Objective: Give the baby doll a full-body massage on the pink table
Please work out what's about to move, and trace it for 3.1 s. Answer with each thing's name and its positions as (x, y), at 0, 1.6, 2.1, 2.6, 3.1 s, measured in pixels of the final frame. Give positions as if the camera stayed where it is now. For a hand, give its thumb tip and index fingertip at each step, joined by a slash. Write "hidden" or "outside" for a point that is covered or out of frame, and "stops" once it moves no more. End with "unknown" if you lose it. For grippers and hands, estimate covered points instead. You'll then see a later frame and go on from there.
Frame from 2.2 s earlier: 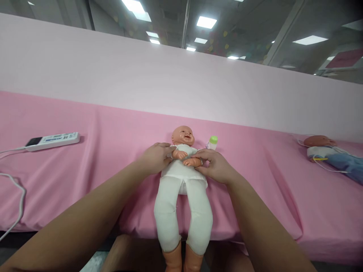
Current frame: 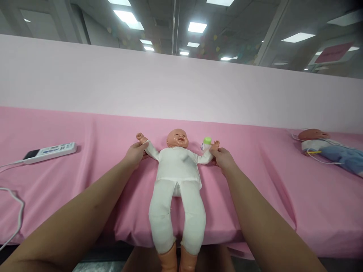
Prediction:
left hand: (150, 143)/(149, 145) (155, 146)/(155, 147) (150, 144)/(149, 146) (168, 164)/(170, 155) (151, 144)/(149, 146)

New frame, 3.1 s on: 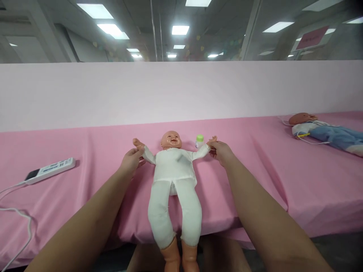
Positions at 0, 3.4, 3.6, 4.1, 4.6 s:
left hand: (146, 149)/(144, 151) (144, 221)/(152, 215) (136, 171)/(133, 163) (138, 157)/(132, 152) (161, 156)/(160, 148)

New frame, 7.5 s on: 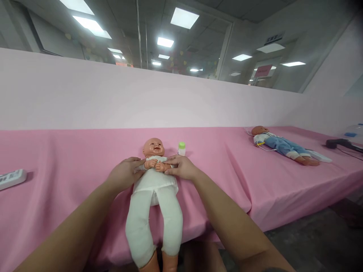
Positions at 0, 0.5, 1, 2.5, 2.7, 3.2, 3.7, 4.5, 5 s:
baby doll in white outfit: (154, 189) (154, 189) (154, 189) (157, 191) (156, 191) (157, 192) (158, 192) (158, 195) (160, 191)
right hand: (164, 173)/(161, 165) (181, 152)/(181, 153) (179, 156)/(179, 149) (186, 153)/(187, 152) (180, 158)/(179, 151) (169, 172)/(166, 164) (185, 160)/(187, 159) (166, 178)/(165, 172) unknown

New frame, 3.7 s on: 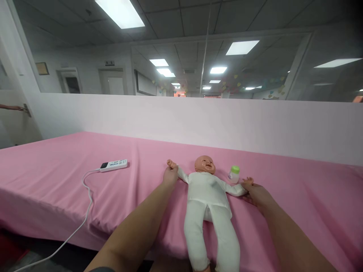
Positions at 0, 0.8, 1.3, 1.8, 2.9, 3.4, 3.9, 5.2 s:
left hand: (177, 164)/(177, 169) (202, 188)/(201, 176) (175, 167)/(177, 171) (188, 171)/(187, 168) (193, 176)/(192, 171) (180, 167)/(179, 170) unknown
right hand: (240, 182)/(242, 183) (219, 193)/(217, 188) unknown

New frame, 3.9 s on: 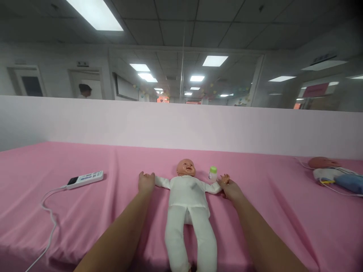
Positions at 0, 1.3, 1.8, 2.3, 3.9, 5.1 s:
right hand: (217, 178)/(221, 179) (218, 177)/(219, 176) (218, 177)/(218, 175) (211, 178)/(211, 170) (207, 181)/(206, 171) (220, 178)/(222, 172)

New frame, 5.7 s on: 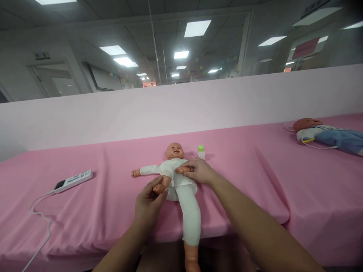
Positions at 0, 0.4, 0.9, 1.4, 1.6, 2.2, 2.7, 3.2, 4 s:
left hand: (166, 189)/(161, 179) (150, 234)/(144, 217) (153, 236)/(149, 218) (166, 197)/(160, 184) (157, 224)/(151, 208) (150, 237)/(148, 218) (162, 200)/(159, 187) (138, 254)/(138, 234) (164, 193)/(161, 180)
right hand: (185, 173)/(179, 169) (204, 154)/(207, 152) (199, 156)/(203, 149) (187, 170)/(184, 164) (195, 160)/(196, 156) (196, 157)/(196, 152) (188, 163)/(186, 156) (206, 160)/(208, 161) (185, 169)/(181, 162)

